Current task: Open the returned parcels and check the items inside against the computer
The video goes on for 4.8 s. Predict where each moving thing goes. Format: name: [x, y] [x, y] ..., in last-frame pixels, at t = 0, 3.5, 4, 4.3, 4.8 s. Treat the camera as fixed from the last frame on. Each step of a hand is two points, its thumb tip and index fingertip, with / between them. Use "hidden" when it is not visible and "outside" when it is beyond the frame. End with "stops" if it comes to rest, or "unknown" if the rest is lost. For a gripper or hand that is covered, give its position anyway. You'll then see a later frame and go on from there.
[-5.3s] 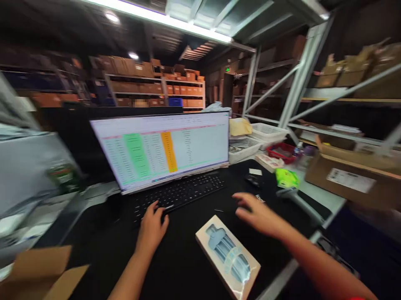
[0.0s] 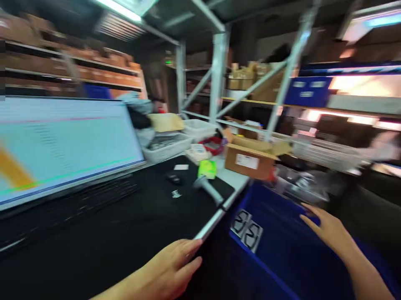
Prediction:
gray handheld barcode scanner: [209, 189] hidden outside [145, 219] [195, 186]

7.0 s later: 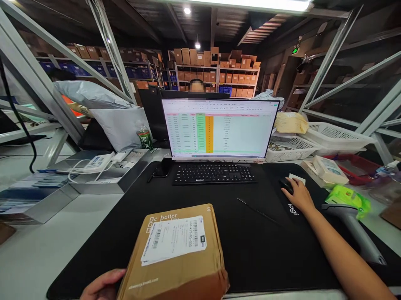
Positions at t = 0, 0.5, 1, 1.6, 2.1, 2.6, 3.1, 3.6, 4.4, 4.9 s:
brown taped cardboard parcel: hidden [189, 247] [199, 241] [201, 244] [192, 246] [199, 246] [197, 245] [186, 236] [190, 232] [177, 243]
thin black utility knife: [259, 212] [259, 212] [252, 208] [185, 225] [199, 228] [287, 238] [272, 207] stops
right hand: [284, 187]/[286, 179] [260, 212]/[262, 206] [263, 214]/[264, 213] [225, 228]/[207, 216] [210, 261]/[200, 234] [322, 267]/[283, 237] [210, 253]/[216, 231] [215, 234]/[218, 230] [165, 243]/[181, 226] outside/[194, 268]

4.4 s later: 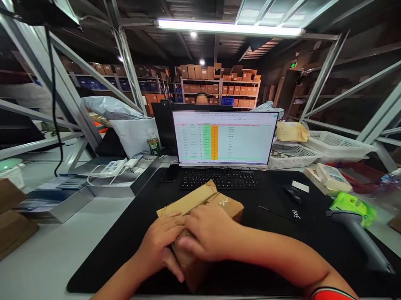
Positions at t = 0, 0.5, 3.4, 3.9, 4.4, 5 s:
brown taped cardboard parcel: [199, 229] [187, 234] hidden hidden [110, 217] [110, 217]
gray handheld barcode scanner: [360, 235] [360, 235] [360, 235] [360, 235] [360, 235] [352, 223]
pale blue product box with black logo: [208, 225] [205, 224] [203, 217] [251, 185] [239, 209] [207, 198]
left hand: [188, 257]/[191, 228] [192, 270]/[190, 231] unknown
right hand: [178, 238]/[191, 225] [187, 289]/[204, 261] [242, 213]/[223, 180] [269, 172]/[265, 172] [254, 224]/[242, 193] [331, 215]/[338, 205]

